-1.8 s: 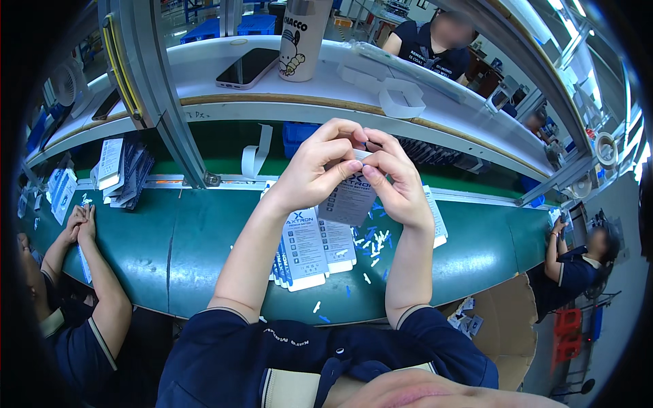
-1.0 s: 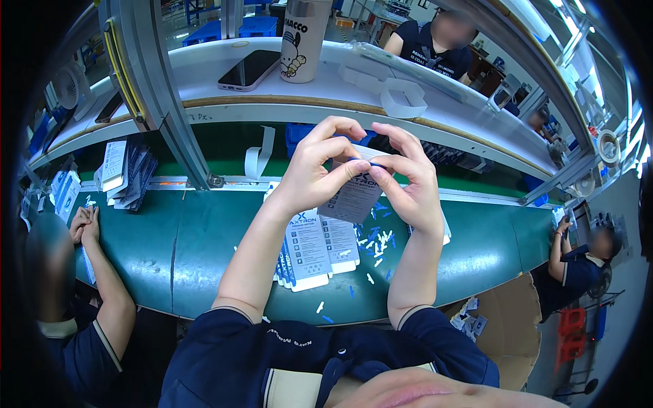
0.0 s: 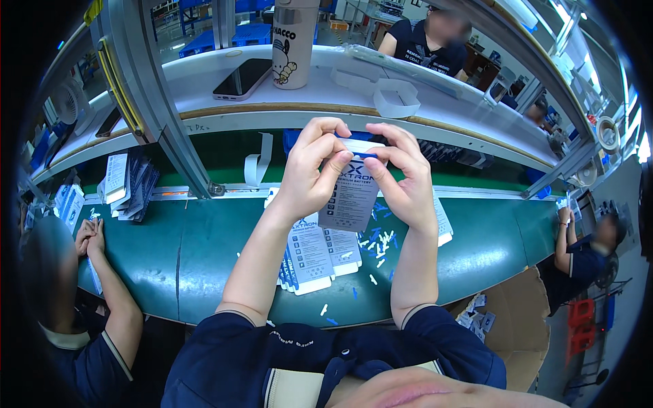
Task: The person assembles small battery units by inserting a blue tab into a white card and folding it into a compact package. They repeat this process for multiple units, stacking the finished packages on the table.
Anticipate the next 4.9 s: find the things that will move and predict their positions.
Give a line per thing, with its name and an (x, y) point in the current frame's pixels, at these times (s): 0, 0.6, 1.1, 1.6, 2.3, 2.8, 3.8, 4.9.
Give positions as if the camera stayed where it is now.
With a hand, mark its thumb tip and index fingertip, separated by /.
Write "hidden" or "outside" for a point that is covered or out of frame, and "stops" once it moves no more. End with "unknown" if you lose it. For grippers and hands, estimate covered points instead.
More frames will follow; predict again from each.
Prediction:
white and blue Axtron battery box: (351, 192) (344, 193) (357, 179) (354, 180) (354, 186) (352, 197) (361, 170) (419, 216)
white and blue Axtron battery box: (310, 251) (310, 251) (310, 251) (310, 251) (310, 251) (310, 251) (310, 251) (311, 234)
left hand: (348, 154)/(341, 160) (349, 155)/(343, 162) (361, 158)/(338, 116) (353, 152)/(332, 133) (342, 137)/(342, 130) (334, 148)/(334, 143) (351, 147)/(341, 125) (314, 209)/(312, 186)
right hand: (366, 162)/(370, 155) (367, 167)/(370, 161) (379, 166)/(386, 140) (377, 153)/(393, 143) (394, 140)/(376, 136) (390, 151)/(386, 144) (371, 145)/(395, 122) (417, 218)/(434, 174)

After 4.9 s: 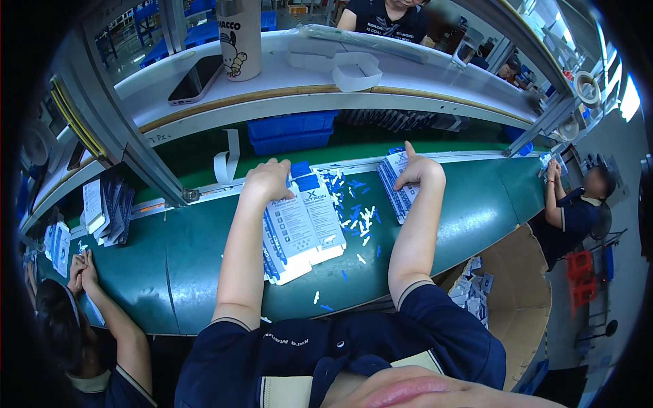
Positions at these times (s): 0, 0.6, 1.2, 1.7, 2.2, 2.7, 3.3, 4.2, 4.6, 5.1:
white and blue Axtron battery box: (399, 188) (380, 198) stops
white and blue Axtron battery box: (291, 223) (330, 159) (326, 131) (349, 133) (346, 135) (346, 136) (341, 139) (339, 140) (343, 139) (347, 123)
left hand: (290, 197)/(284, 175) (306, 143)/(316, 130) (306, 130)/(311, 99) (312, 138)/(317, 121) (312, 140)/(316, 133) (324, 145)/(326, 131) (315, 145)/(324, 132) (314, 146)/(314, 139) (317, 147)/(316, 147) (309, 124)/(322, 126)
right hand: (397, 190)/(408, 143) (342, 203)/(319, 147) (334, 169)/(336, 101) (367, 148)/(353, 103) (366, 147)/(345, 105) (361, 148)/(346, 106) (358, 156)/(340, 109) (362, 160)/(355, 102) (363, 160)/(357, 103) (348, 166)/(359, 95)

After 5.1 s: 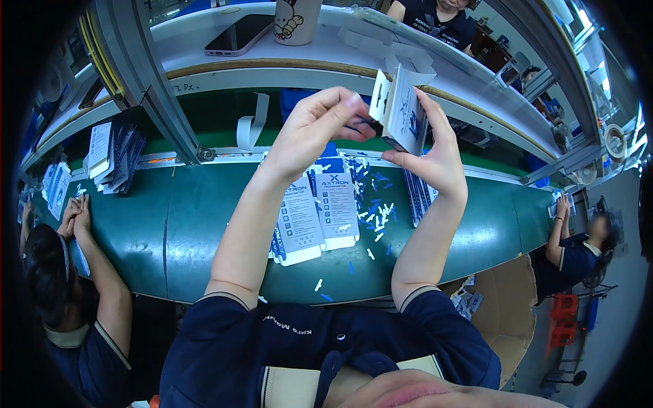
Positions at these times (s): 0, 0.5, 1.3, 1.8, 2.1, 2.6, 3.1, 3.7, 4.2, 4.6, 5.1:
white and blue Axtron battery box: (403, 115) (403, 123) (397, 107) (376, 118) (373, 119) (362, 120) (365, 140) (381, 136) (380, 145) (362, 142) (363, 122)
left hand: (362, 106)/(371, 111) (385, 126)/(364, 70) (372, 117)/(361, 133) (363, 104)/(367, 119) (356, 106)/(371, 117) (365, 111)/(373, 102) (370, 126)/(377, 123) (380, 130)/(382, 127) (366, 113)/(368, 79) (361, 119)/(370, 95) (357, 114)/(365, 95)
right hand: (385, 158)/(412, 90) (426, 152)/(386, 121) (424, 96)/(389, 96) (398, 112)/(383, 118) (407, 107)/(392, 118) (395, 104)/(402, 91) (395, 116)/(406, 89) (403, 110)/(413, 92) (395, 117)/(400, 100) (383, 120)/(387, 97) (379, 115)/(377, 102)

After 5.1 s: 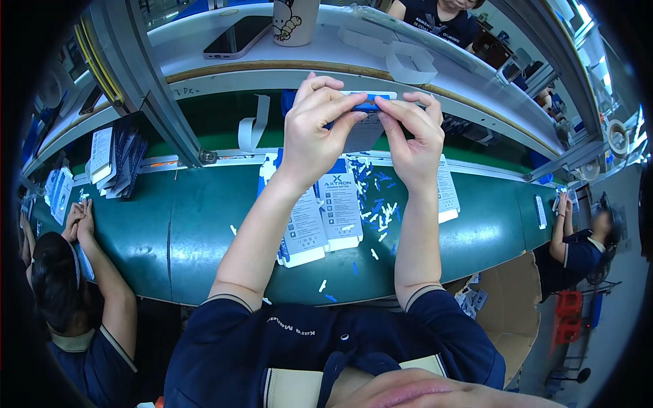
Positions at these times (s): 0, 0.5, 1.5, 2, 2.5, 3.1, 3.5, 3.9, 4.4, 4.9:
white and blue Axtron battery box: (363, 122) (363, 127) (355, 171) (353, 179) (351, 171) (359, 176) (360, 168) (369, 143) (375, 146) (369, 154)
left hand: (357, 114)/(365, 95) (354, 118)/(356, 106) (360, 125)/(349, 129) (362, 132)/(353, 136) (362, 132)/(350, 137) (365, 145)/(362, 144) (367, 139)/(358, 140) (366, 117)/(357, 79) (355, 107)/(353, 91) (358, 105)/(353, 89)
right hand: (380, 115)/(377, 102) (374, 122)/(373, 115) (373, 146)/(371, 139) (373, 145)/(363, 142) (372, 150)/(375, 147) (373, 146)/(370, 144) (380, 140)/(380, 135) (405, 119)/(408, 103) (405, 115)/(419, 99) (412, 105)/(401, 102)

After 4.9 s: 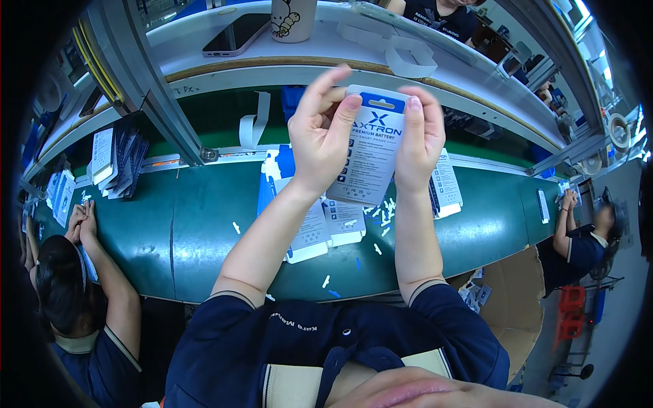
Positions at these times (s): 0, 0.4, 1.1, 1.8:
white and blue Axtron battery box: (369, 148) (366, 156) (370, 165) (378, 125)
left hand: (358, 100)/(353, 83) (342, 97)/(343, 96) (357, 112)/(355, 119) (363, 107)/(356, 93)
right hand: (411, 98)/(400, 96) (403, 107)/(400, 98) (412, 113)/(409, 127) (381, 158)/(383, 90)

